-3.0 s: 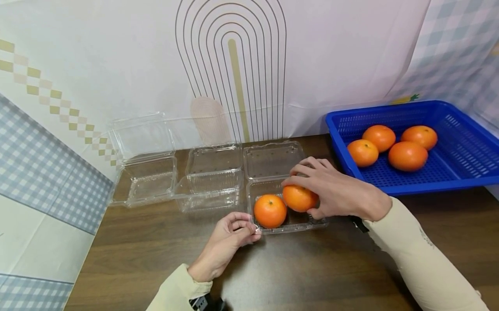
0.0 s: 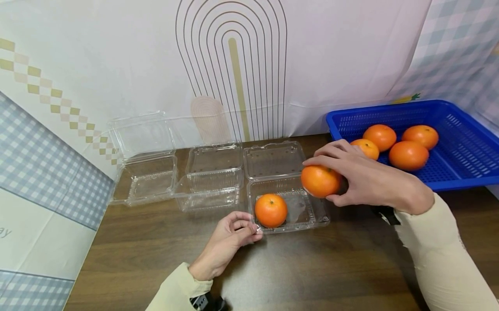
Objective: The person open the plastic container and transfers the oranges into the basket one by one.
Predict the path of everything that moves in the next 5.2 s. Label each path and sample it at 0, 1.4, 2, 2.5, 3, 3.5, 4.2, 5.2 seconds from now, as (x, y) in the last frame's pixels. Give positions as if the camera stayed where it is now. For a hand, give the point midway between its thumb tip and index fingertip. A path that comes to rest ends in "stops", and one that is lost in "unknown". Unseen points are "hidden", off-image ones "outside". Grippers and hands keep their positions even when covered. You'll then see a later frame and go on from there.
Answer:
orange: (321, 179) (335, 171) (342, 169) (349, 166) (354, 165) (362, 164) (371, 166) (378, 167)
right hand: (316, 182) (330, 175) (337, 172) (344, 169) (349, 169) (358, 168) (366, 167) (375, 166)

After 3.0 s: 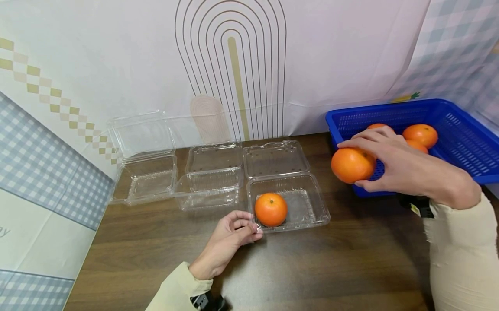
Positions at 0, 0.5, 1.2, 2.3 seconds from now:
orange: (353, 164) (361, 163) (371, 165) (377, 166)
right hand: (348, 168) (357, 167) (365, 166) (374, 165)

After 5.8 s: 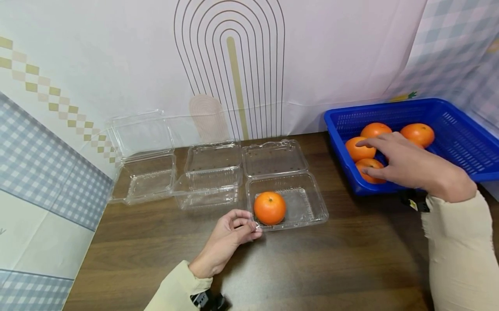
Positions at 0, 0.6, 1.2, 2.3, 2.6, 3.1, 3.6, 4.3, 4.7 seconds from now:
right hand: (362, 160) (337, 159) (318, 169) (291, 190) (283, 197) (273, 206) (273, 210) stops

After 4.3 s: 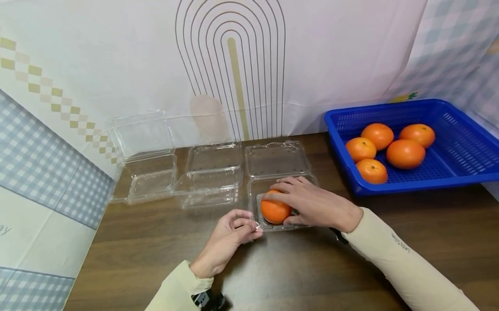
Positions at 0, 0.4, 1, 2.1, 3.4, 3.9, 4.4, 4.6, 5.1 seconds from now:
orange: (276, 207) (278, 205) (280, 204) (287, 197) (295, 191) (300, 186) (308, 181) (310, 181) (316, 176)
right hand: (275, 212) (277, 211) (279, 210) (286, 202) (292, 196) (298, 191) (305, 185) (308, 184) (314, 181)

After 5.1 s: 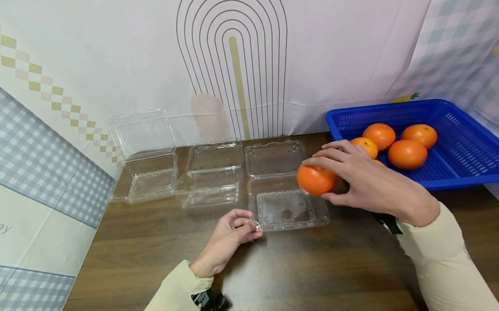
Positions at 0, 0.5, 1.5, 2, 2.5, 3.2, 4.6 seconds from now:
orange: (317, 176) (324, 172) (345, 161) (359, 157) (371, 156) (383, 162) (375, 168)
right hand: (315, 182) (323, 177) (344, 165) (358, 160) (370, 159) (382, 160) (368, 159)

